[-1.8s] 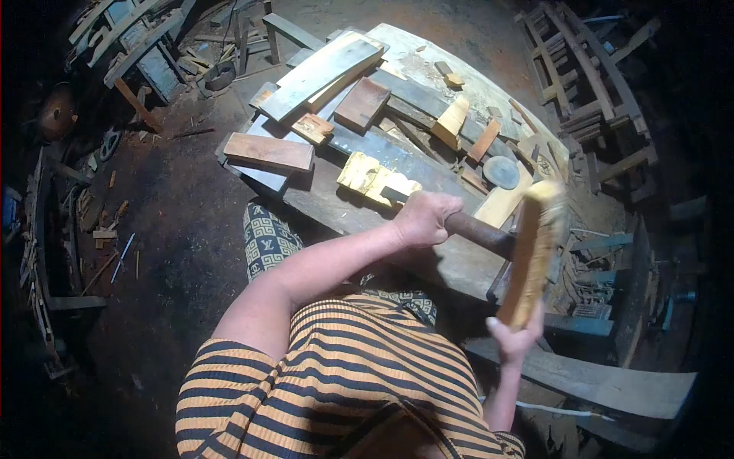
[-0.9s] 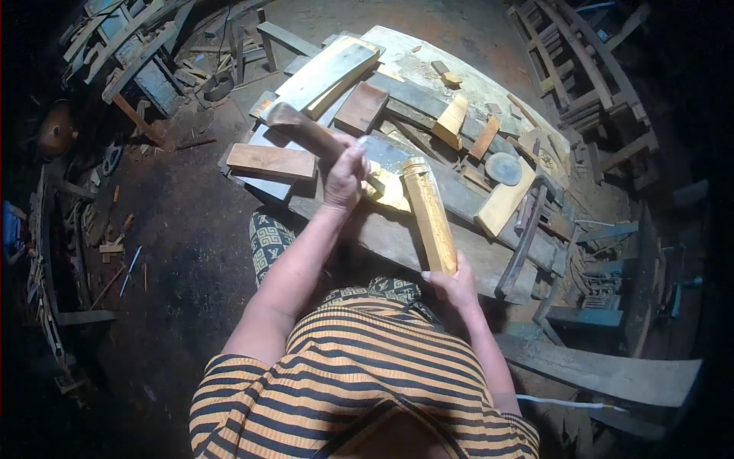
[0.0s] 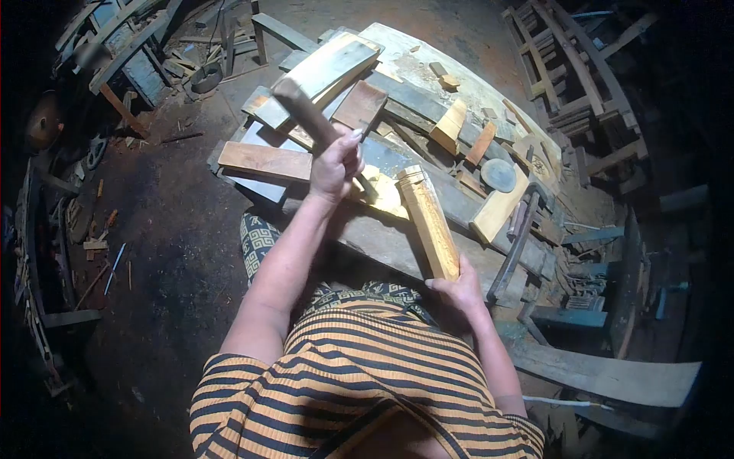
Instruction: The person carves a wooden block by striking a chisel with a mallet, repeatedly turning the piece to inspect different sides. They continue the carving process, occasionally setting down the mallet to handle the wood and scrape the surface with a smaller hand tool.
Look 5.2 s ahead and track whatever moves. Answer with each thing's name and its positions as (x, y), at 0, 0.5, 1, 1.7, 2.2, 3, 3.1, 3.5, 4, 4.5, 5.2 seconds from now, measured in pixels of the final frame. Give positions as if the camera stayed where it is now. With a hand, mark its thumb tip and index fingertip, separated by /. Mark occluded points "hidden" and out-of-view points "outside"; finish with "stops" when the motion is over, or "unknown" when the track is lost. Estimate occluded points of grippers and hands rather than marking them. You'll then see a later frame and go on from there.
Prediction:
wooden-handled chisel: (328, 138) (331, 144) (329, 148) (341, 143) (339, 148) (377, 180) (385, 195) (350, 151) (348, 147) (344, 148) (351, 146)
long wooden stick mallet: (430, 226) (430, 226) (429, 226) (480, 41) (302, 86) (408, 163) (408, 164) (405, 168) (406, 167) (295, 60) (269, 31)
left hand: (355, 130)/(347, 139) (360, 138)/(354, 139) (357, 143)/(350, 146) (379, 150)/(365, 151) (377, 155)/(365, 157) (415, 203)/(395, 197) (414, 215)/(396, 206) (389, 166)/(375, 165) (384, 155)/(371, 156) (375, 154)/(365, 151) (386, 158)/(374, 162)
right hand: (431, 281)/(446, 258) (432, 281)/(448, 260) (431, 282)/(449, 261) (480, 162)/(496, 62) (389, 134)/(405, 91) (413, 215)/(420, 186) (411, 211)/(412, 190) (413, 212)/(411, 199) (416, 214)/(414, 198) (401, 139)/(395, 83) (376, 130)/(398, 84)

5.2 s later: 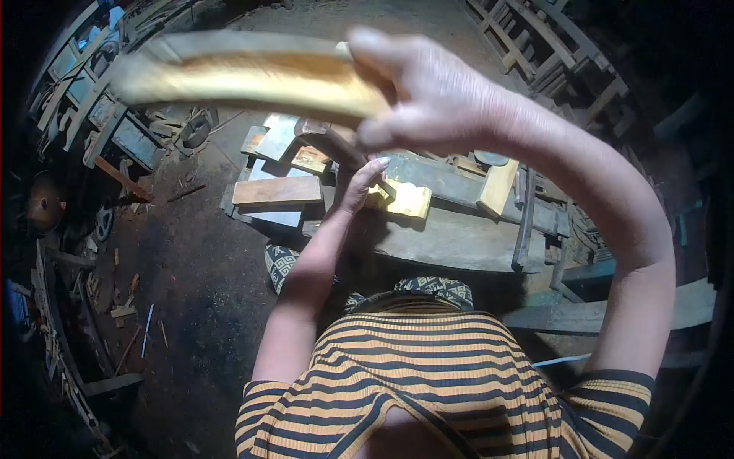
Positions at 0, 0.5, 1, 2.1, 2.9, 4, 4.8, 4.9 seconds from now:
wooden-handled chisel: (350, 158) (379, 175) (360, 161) (463, 201) (449, 189) (348, 152) (360, 151) (358, 154)
long wooden stick mallet: (264, 75) (430, 167) (430, 169) (529, 185) (529, 195) (455, 214) (339, 107) (369, 120)
left hand: (383, 161)/(374, 168) (417, 180)/(399, 183) (397, 162)/(386, 164) (466, 201)/(457, 195) (464, 192)/(454, 185) (377, 146)/(369, 151) (389, 155)/(382, 161) (388, 155)/(383, 160)
right hand: (368, 133)/(375, 92) (436, 202)/(432, 190) (440, 205)/(432, 193) (522, 265)/(538, 218) (513, 268)/(523, 235) (474, 259)/(477, 238) (430, 146)/(428, 105) (450, 157)/(456, 125)

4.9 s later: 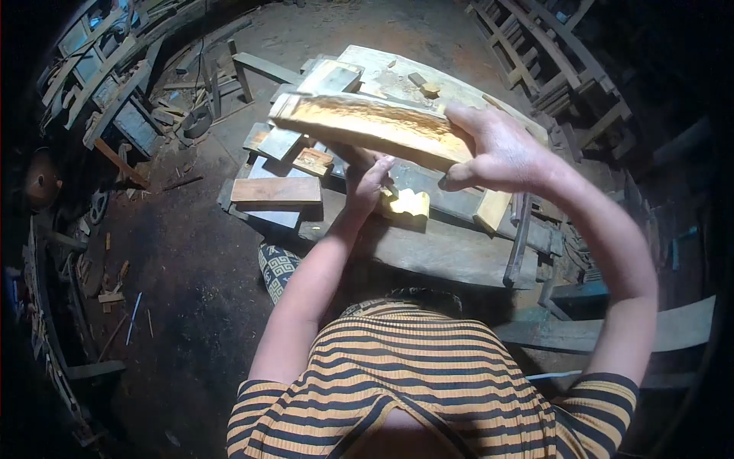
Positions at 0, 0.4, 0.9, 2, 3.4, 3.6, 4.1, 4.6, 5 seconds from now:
wooden-handled chisel: (361, 160) (332, 172) (330, 196) (344, 178) (348, 143) (346, 139) (351, 141) (354, 143) (360, 151)
long wooden stick mallet: (378, 129) (446, 213) (448, 181) (437, 185) (433, 187) (424, 157) (336, 73) (343, 43) (360, 116)
left hand: (391, 163)/(385, 167) (358, 160)/(350, 164) (356, 181)/(349, 184) (371, 167)/(363, 168) (363, 123)/(351, 119) (369, 126)/(362, 131) (373, 129)/(367, 135) stops
right hand: (455, 172)/(464, 141) (459, 253)/(466, 241) (453, 231)/(446, 210) (438, 235)/(431, 210) (433, 236)/(428, 212) (443, 214)/(443, 183) (425, 108)/(417, 69) (359, 117)/(351, 39) (434, 161)/(436, 120)

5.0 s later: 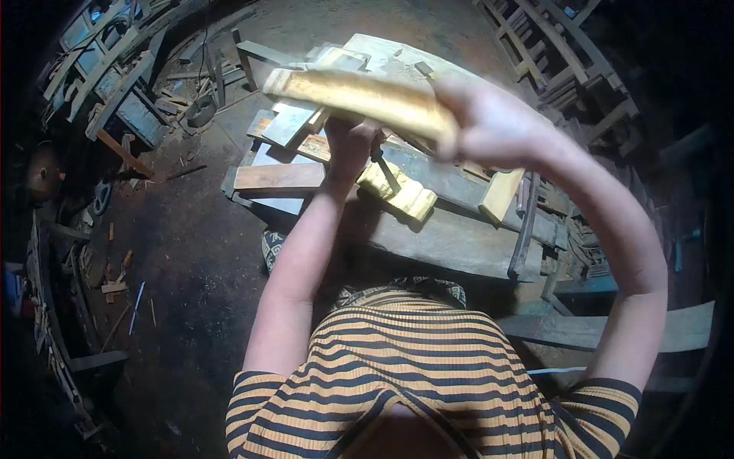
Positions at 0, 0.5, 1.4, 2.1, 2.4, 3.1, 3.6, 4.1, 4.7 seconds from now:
wooden-handled chisel: (366, 138) (351, 140) (352, 156) (372, 144) (383, 145) (255, 236) (289, 288) (236, 291) (194, 319)
long wooden stick mallet: (367, 101) (423, 165) (420, 164) (460, 56) (469, 50) (441, 189) (442, 199) stops
carved yellow wooden block: (398, 190) (398, 190) (398, 190) (398, 190) (398, 190) (398, 190) (392, 187) (282, 277) (217, 292)
left hand: (382, 118)/(378, 119) (369, 128)/(360, 132) (364, 140)/(353, 142) (399, 143)/(388, 150) (410, 151)/(400, 156) (282, 227)/(270, 230) (303, 291)/(295, 279) (247, 280)/(242, 269) (208, 305)/(196, 291)
right hand: (442, 147)/(444, 107) (432, 211)/(426, 194) (433, 212)/(427, 190) (487, 124)/(475, 83) (516, 130)/(503, 72) (452, 230)/(473, 195) (406, 215)/(411, 178) (320, 289)/(294, 256) (253, 302)/(224, 285)

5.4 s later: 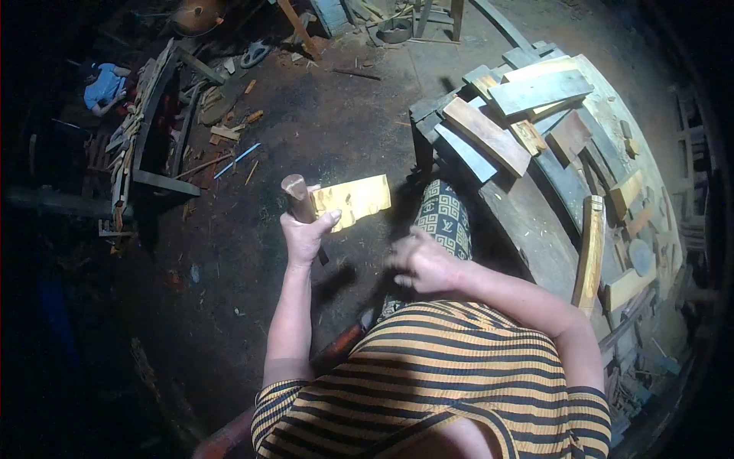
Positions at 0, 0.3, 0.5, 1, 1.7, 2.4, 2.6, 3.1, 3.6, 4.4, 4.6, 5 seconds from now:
wooden-handled chisel: (306, 218) (324, 219) (318, 218) (412, 217) (555, 175) (546, 166) (544, 170) (548, 168) (553, 165) (556, 157) stops
carved yellow wooden block: (351, 201) (378, 209) (374, 207) (475, 244) (563, 239) (562, 237) (561, 236) (561, 237) (560, 235) (558, 244) stops
left hand: (337, 214)/(320, 189) (354, 218)/(340, 187) (348, 217)/(336, 188) (436, 229)/(438, 197) (567, 161)/(565, 155) (554, 140)/(547, 145) (550, 138)/(543, 147) (553, 134)/(548, 148) (564, 134)/(552, 143) (573, 160)/(559, 135) (574, 159)/(565, 153) (577, 164)/(567, 153)
right hand: (412, 289)/(397, 272) (396, 251)/(385, 212) (417, 299)/(397, 270) (481, 278)/(502, 234) (543, 268)/(579, 248) unknown

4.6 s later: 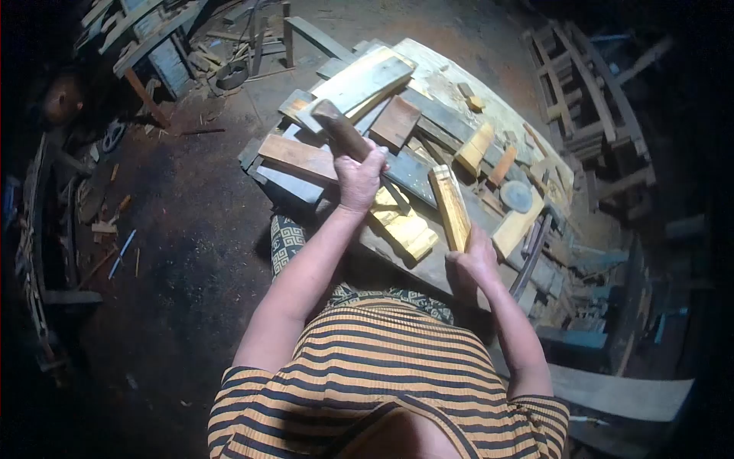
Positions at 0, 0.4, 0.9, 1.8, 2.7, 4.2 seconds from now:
wooden-handled chisel: (360, 151) (365, 152) (370, 153) (385, 156) (410, 166) (438, 231)
long wooden stick mallet: (454, 216) (486, 35) (345, 32) (381, 93) (489, 193) (453, 223)
carved yellow wooden block: (403, 224) (403, 224) (403, 224) (403, 224) (403, 224) (436, 248)
left hand: (384, 148)/(372, 147) (389, 151)/(375, 145) (390, 151)/(378, 146) (405, 155)/(387, 143) (432, 172)/(419, 155) (461, 248)/(450, 233)
right hand: (452, 255)/(474, 223) (475, 75)/outside (310, 50)/(332, 28) (447, 152)/(437, 89) (477, 236)/(483, 213) (447, 257)/(446, 237)

